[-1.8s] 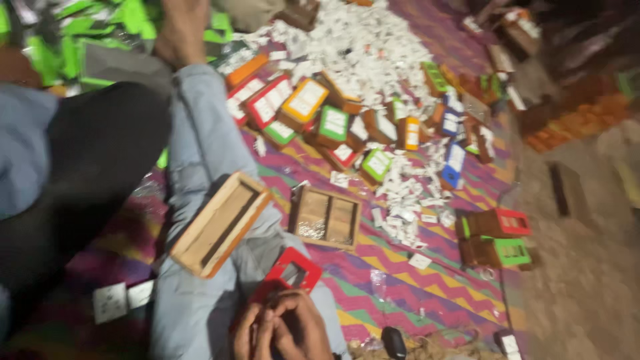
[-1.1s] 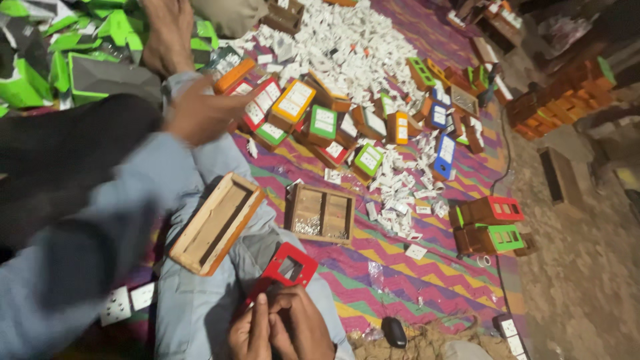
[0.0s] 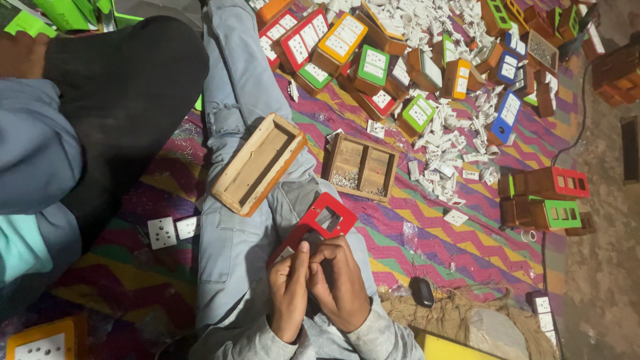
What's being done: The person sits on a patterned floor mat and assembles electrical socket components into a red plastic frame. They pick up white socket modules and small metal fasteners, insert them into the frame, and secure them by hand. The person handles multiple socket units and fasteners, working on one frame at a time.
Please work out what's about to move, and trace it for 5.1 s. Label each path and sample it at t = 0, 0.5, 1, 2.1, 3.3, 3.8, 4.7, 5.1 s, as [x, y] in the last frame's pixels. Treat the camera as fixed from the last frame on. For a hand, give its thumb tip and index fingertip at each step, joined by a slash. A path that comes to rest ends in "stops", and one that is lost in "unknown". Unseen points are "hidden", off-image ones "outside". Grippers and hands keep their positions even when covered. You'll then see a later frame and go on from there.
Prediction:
red plastic socket frame: [312, 232] [317, 229] [315, 237] [319, 237] [311, 238] [310, 224] [309, 198] [294, 207]
white square socket module: hidden hidden hidden [289, 260] hidden hidden [289, 222] [275, 231]
wooden box with green faceplate: [553, 214] [553, 214] [553, 214] [553, 214] [553, 214] [571, 193] [479, 136] [256, 7]
left hand: [303, 247]/[309, 277] [283, 248]/[290, 275] [293, 245]/[301, 270] [346, 268]/[342, 239] [311, 260]/[317, 262] unknown
right hand: [314, 267]/[319, 257] [310, 268]/[317, 257] [375, 171]/[379, 168] [427, 225]/[401, 214] [425, 214]/[428, 213] [532, 166]/[564, 157] [510, 151]/[517, 138] [325, 96]/[304, 52]

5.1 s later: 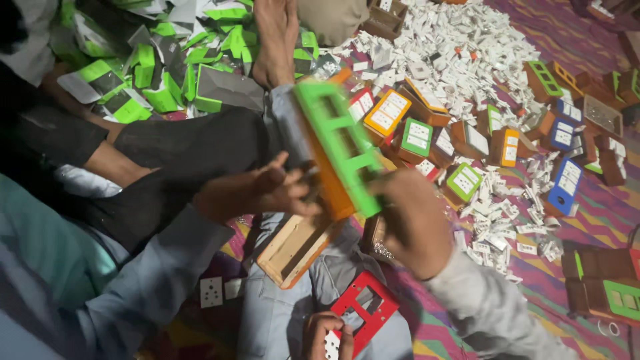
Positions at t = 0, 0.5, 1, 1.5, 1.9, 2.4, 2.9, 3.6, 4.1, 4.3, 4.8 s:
red plastic socket frame: [352, 319] [339, 331] [346, 336] [384, 320] [355, 354] [356, 354] [395, 326] [343, 303] [348, 298] stops
white square socket module: [332, 345] [312, 359] [324, 359] [346, 322] [330, 318] [331, 318] [368, 332] [329, 326] [334, 323] stops
wooden box with green faceplate: [335, 150] [230, 152] hidden hidden hidden hidden hidden hidden hidden hidden hidden
left hand: [280, 143]/[310, 146] [328, 348]/[320, 341] [310, 331]/[303, 322] [354, 347]/[329, 311] [298, 346]/[301, 289] [298, 342]/[308, 291] [351, 337]/[353, 324] [320, 326]/[320, 304] [325, 326]/[321, 301] [326, 324]/[324, 300] [328, 324]/[326, 303]
right hand: [394, 222]/[377, 189] [333, 234]/[320, 204] [366, 302]/[376, 281] [433, 315]/[448, 296] outside outside [455, 300]/[436, 301] [415, 262]/[416, 253] [407, 262]/[416, 258] [410, 259]/[416, 253] [412, 255]/[419, 254]

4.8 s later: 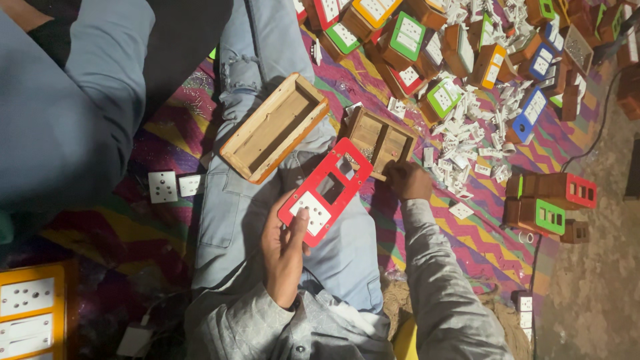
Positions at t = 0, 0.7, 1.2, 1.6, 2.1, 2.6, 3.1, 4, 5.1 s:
red plastic socket frame: [326, 192] [331, 193] [333, 194] [333, 194] [324, 191] [329, 196] [337, 208] [318, 242] [308, 234]
left hand: [302, 212]/[299, 194] [306, 214]/[304, 196] [307, 218]/[303, 197] [308, 218]/[304, 196] [299, 213]/[297, 195] [300, 217]/[298, 199] [291, 214]/[303, 204] [294, 218]/[322, 202] [272, 230]/[327, 198]
right hand: [384, 159]/[390, 159] [406, 179]/[411, 169] [345, 232]/[343, 228] [339, 235]/[331, 221] [329, 240]/[319, 221] [320, 232]/[320, 224] [336, 236]/[335, 223] [334, 220]/[335, 210] [361, 148]/[364, 145]

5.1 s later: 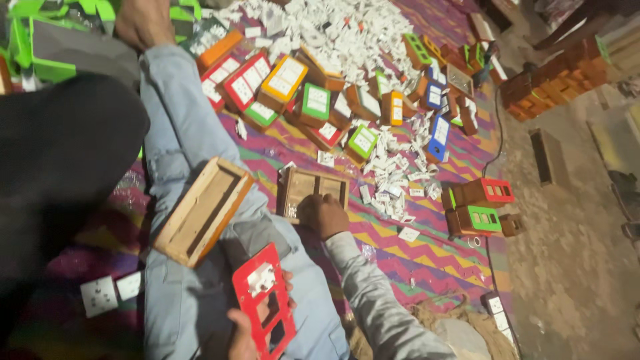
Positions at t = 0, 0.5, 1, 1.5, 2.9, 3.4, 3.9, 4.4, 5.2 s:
white square socket module: [261, 279] [251, 274] [252, 270] stops
left hand: [223, 309]/[278, 260] [211, 301]/[262, 260] [220, 293]/[266, 265] [224, 288]/[267, 264] stops
right hand: [300, 204]/[304, 200] [300, 201]/[305, 199] [306, 192]/[312, 189] [304, 243]/[302, 238] [269, 276]/[268, 261] [266, 278]/[268, 266] [267, 275]/[277, 265] [267, 276]/[276, 259] [267, 277]/[273, 258]

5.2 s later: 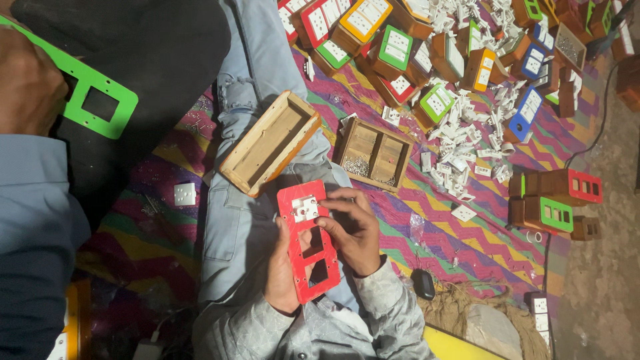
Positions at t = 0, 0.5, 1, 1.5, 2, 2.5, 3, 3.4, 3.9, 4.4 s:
red plastic socket frame: [309, 241] [309, 241] [308, 240] [302, 241] [301, 234] [292, 213] [329, 206] [340, 237] [335, 228] [322, 228]
white square socket module: [305, 209] [305, 209] [303, 208] [297, 208] [295, 207] [291, 198] [298, 191] [311, 250] [316, 245] [302, 243]
left hand: [274, 221]/[316, 206] [274, 220]/[315, 204] [274, 221]/[312, 206] [268, 220]/[305, 205] [266, 214]/[299, 197] [260, 199]/[299, 171] [271, 204]/[283, 174] [287, 207]/[337, 199] [323, 210]/[337, 202] [315, 235]/[316, 225]
right hand: [318, 222]/[326, 205] [317, 220]/[328, 208] [316, 221]/[325, 206] [312, 221]/[322, 205] [312, 221]/[320, 206] [314, 238]/[319, 224] [368, 235]/[363, 229] [385, 223]/[374, 218] [379, 216]/[383, 199] [403, 180]/[420, 168]

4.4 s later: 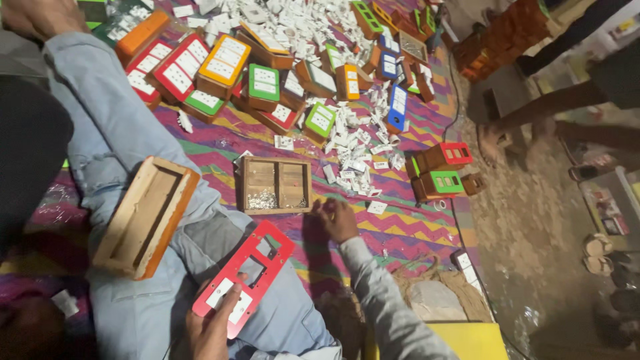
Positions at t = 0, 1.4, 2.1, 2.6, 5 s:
red plastic socket frame: [245, 277] [252, 274] [257, 269] [257, 265] [254, 250]
white square socket module: [228, 301] [237, 296] [243, 289] [241, 292] [230, 271]
white rectangular switch module: hidden [323, 215] [285, 245] [273, 256] hidden
left hand: [239, 287]/[238, 277] [244, 285]/[245, 274] [254, 278]/[251, 272] [250, 280]/[250, 269] unknown
right hand: [310, 201]/[321, 184] [330, 227]/[341, 209] [294, 254]/[296, 233] [284, 269]/[294, 248] [255, 276]/[249, 270]

